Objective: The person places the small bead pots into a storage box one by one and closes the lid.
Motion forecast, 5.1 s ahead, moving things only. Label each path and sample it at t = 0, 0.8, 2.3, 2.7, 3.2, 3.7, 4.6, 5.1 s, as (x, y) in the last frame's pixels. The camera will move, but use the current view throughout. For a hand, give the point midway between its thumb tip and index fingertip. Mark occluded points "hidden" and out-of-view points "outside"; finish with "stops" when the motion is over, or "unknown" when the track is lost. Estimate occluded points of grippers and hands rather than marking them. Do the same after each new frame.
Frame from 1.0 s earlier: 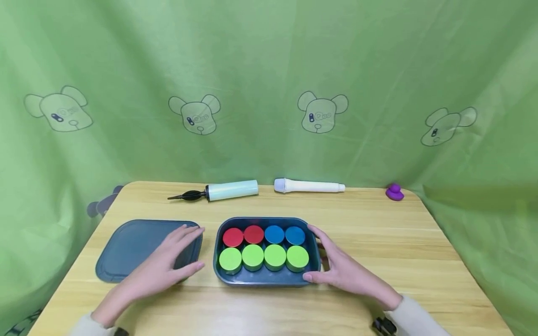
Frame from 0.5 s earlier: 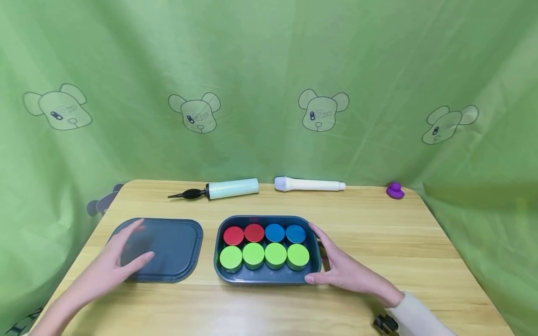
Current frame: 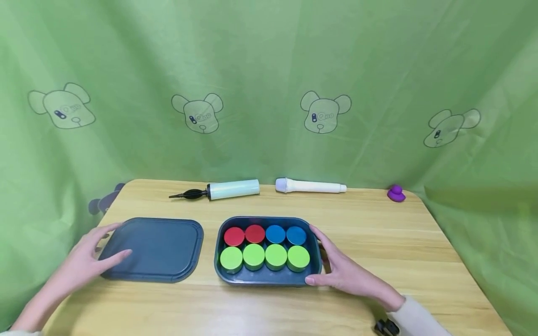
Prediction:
dark blue rectangular box lid: (151, 249) (150, 249) (150, 236) (154, 230) (181, 224) (214, 227) (262, 232) (268, 228)
left hand: (143, 235) (129, 239) (121, 228) (125, 224) (152, 216) (184, 215) (227, 224) (231, 223)
right hand: (321, 246) (321, 245) (321, 246) (317, 233) (294, 219) (281, 222) (322, 223) (331, 220)

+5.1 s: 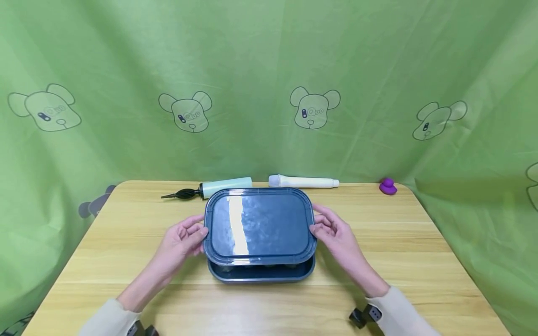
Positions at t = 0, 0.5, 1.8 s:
dark blue rectangular box lid: (261, 225) (263, 216) (261, 240)
left hand: (223, 221) (222, 221) (234, 235)
right hand: (324, 216) (328, 222) (315, 232)

